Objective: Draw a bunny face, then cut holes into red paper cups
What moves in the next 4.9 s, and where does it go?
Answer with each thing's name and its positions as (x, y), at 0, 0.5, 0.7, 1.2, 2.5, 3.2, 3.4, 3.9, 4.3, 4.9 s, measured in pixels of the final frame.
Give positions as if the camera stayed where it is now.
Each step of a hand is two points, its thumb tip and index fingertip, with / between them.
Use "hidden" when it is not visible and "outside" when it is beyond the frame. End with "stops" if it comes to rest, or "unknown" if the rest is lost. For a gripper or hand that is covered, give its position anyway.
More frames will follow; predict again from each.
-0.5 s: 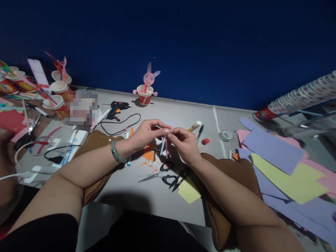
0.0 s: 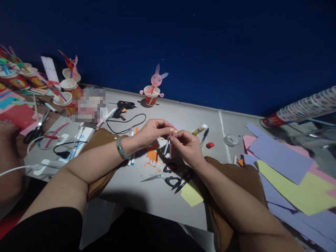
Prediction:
pink and white straw bundle: (169, 146) (170, 146) (169, 145) (169, 146) (169, 150) (174, 140) (171, 140) (179, 150) (177, 143) (169, 131)
left hand: (176, 130)/(174, 130) (178, 130)/(173, 133) (178, 129)/(172, 132) (179, 129)/(173, 131) (179, 134)/(174, 136) (150, 145)/(145, 136) (145, 150)/(138, 141) (188, 138)/(177, 140) (184, 130)/(174, 134) (176, 120)/(168, 124)
right hand: (169, 136)/(172, 141) (167, 139)/(171, 144) (168, 138)/(172, 143) (169, 137)/(173, 143) (168, 142)/(174, 147) (172, 135)/(174, 141) (171, 136)/(172, 141) (178, 147)/(174, 148) (175, 145)/(175, 147) (169, 137)/(171, 141)

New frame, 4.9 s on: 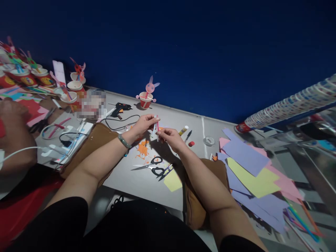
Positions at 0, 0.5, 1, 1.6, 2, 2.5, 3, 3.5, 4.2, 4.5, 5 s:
pink and white straw bundle: (156, 127) (156, 122) (158, 121) (152, 113) (156, 118) (153, 115) (156, 118) (160, 126) (150, 118) (153, 113) (157, 119)
left hand: (162, 119)/(156, 122) (161, 119)/(155, 123) (162, 120)/(158, 123) (155, 111)/(152, 114) (160, 117)/(156, 120) (157, 112)/(153, 114) (160, 117)/(156, 120) (162, 127)/(162, 127) (154, 118)/(154, 116) (156, 111)/(153, 112) (161, 118)/(158, 119)
right hand: (156, 131)/(158, 136) (158, 130)/(160, 135) (161, 132)/(161, 134) (163, 131)/(161, 131) (163, 126)/(163, 132) (164, 128)/(163, 130) (163, 126)/(163, 130) (166, 128)/(167, 130) (165, 126)/(166, 128) (160, 127)/(160, 127) (164, 124)/(164, 129)

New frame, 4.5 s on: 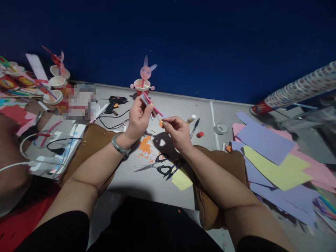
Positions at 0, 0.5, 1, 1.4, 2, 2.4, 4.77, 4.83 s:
pink and white straw bundle: (151, 106) (156, 112) (161, 122) (155, 114) (137, 99) (143, 100) (158, 126) (158, 126)
left hand: (155, 103)/(151, 104) (162, 112)/(158, 112) (165, 124)/(167, 122) (162, 114)/(160, 115) (144, 97)/(144, 100) (147, 95)/(145, 99) (167, 129)/(164, 125) (167, 129)/(164, 125)
right hand: (161, 122)/(162, 121) (166, 118)/(166, 123) (167, 120)/(167, 123) (171, 121)/(171, 124) (171, 124)/(173, 127) (157, 147)/(163, 156) outside outside

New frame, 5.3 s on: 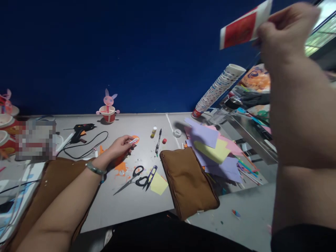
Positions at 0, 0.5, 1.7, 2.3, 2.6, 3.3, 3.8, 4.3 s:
red paper cup: (245, 27) (128, 135) (121, 131) (117, 128) (83, 157) (85, 167) (129, 134) (135, 139)
small dark thread snips: (150, 178) (150, 178) (148, 180) (139, 150) (132, 159) (133, 158) (151, 137) (148, 140)
left hand: (137, 144)/(135, 141) (134, 144)/(132, 141) (117, 124)/(125, 129) (122, 132)/(123, 125) (92, 157)/(95, 150) (93, 167)/(92, 157) (128, 126)/(133, 128) (142, 146)/(138, 134)
right hand: (259, 25)/(254, 26) (137, 133)/(136, 134) (150, 174)/(151, 175) (142, 157)/(137, 151) (132, 162)/(131, 163) (133, 160)/(133, 162) (143, 136)/(143, 143) (133, 149)/(146, 145)

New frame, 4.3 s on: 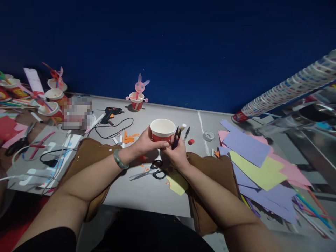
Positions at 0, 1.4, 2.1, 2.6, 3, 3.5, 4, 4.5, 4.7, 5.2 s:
red paper cup: (162, 133) (153, 124) (154, 124) (152, 124) (152, 124) (150, 123) (149, 121) (150, 121) (150, 121) (153, 119)
small dark thread snips: (177, 137) (156, 142) (157, 141) (157, 141) (158, 139) (157, 138) (158, 137) (158, 137) (158, 138) (161, 140)
left hand: (170, 143)/(166, 128) (151, 113)/(159, 123) (153, 115)/(159, 123) (153, 115)/(158, 124) (155, 117)/(157, 124) (156, 117)/(156, 124) (156, 117)/(155, 124) (156, 118)/(155, 123) (157, 118)/(154, 124) (154, 118)/(157, 120)
right hand: (158, 144)/(172, 142) (156, 145)/(156, 151) (157, 141)/(158, 150) (158, 138)/(158, 147) (156, 141)/(161, 149) (155, 139)/(160, 148) (156, 139)/(161, 147) (156, 139)/(160, 146) (157, 138)/(159, 146) (159, 135)/(160, 143)

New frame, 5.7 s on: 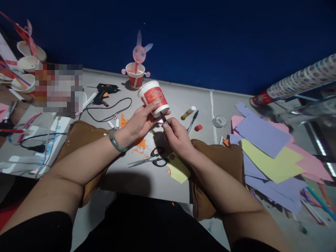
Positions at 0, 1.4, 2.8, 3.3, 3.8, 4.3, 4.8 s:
right hand: (162, 124)/(164, 128) (165, 124)/(165, 127) (165, 124)/(166, 126) (164, 124)/(168, 128) (165, 123)/(169, 128) (167, 120)/(168, 127) (168, 120)/(169, 128)

